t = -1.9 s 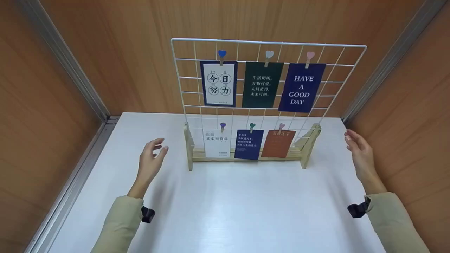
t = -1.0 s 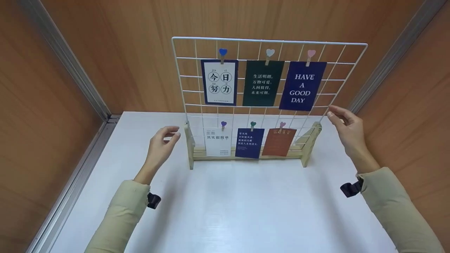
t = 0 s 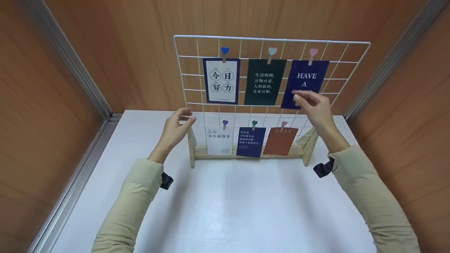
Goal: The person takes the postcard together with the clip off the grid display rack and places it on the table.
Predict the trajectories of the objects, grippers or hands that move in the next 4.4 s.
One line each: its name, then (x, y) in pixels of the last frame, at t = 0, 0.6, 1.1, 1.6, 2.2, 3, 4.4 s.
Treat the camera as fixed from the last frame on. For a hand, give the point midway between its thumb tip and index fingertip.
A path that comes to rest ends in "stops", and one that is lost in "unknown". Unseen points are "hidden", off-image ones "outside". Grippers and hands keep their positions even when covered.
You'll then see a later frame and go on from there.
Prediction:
left hand: (190, 113) (199, 104) (203, 99) (204, 98) stops
right hand: (292, 95) (267, 83) (253, 74) (238, 64) (225, 55) (222, 49) (226, 46)

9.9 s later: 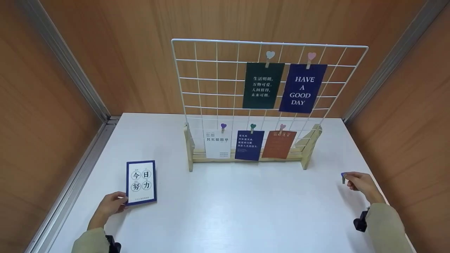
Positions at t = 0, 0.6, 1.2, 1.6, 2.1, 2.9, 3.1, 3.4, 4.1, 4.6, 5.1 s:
blue heart wooden clip: (343, 178) (342, 184) (342, 190) stops
left hand: (123, 199) (120, 201) (118, 202) (119, 202) (118, 198) (129, 177) (134, 174) (142, 169) (154, 164) (166, 162) (175, 160)
right hand: (340, 176) (338, 182) (340, 189) (340, 189) (342, 190) (345, 174) (347, 172) (346, 169) (331, 162) (323, 159) (315, 156)

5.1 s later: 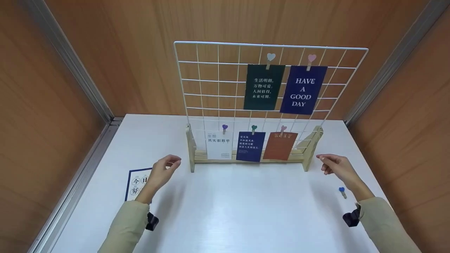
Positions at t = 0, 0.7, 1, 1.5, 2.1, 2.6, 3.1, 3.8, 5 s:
left hand: (177, 161) (191, 155) (195, 151) (200, 147) (205, 140) (209, 137) (216, 130) (225, 118) (237, 104)
right hand: (316, 158) (307, 154) (304, 151) (299, 143) (294, 136) (293, 129) (293, 119) (293, 98) (280, 69)

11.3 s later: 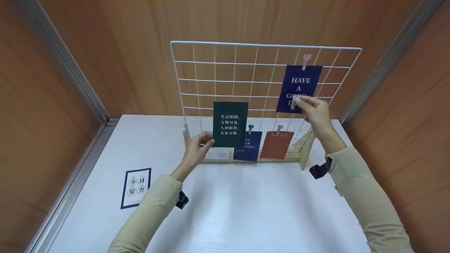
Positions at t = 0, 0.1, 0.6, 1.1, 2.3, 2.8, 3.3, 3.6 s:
dark green postcard: (230, 124) (228, 126) (217, 129) (207, 131) (181, 145) (171, 152) (166, 161) (167, 167)
white heart wooden clip: (295, 103) (296, 105) (301, 113) (306, 120) (316, 141) (320, 149) (323, 156) (326, 162)
left hand: (211, 140) (210, 141) (200, 145) (192, 148) (168, 162) (157, 168) (152, 176) (150, 182)
right hand: (292, 99) (293, 101) (298, 110) (304, 117) (314, 139) (317, 148) (320, 155) (323, 161)

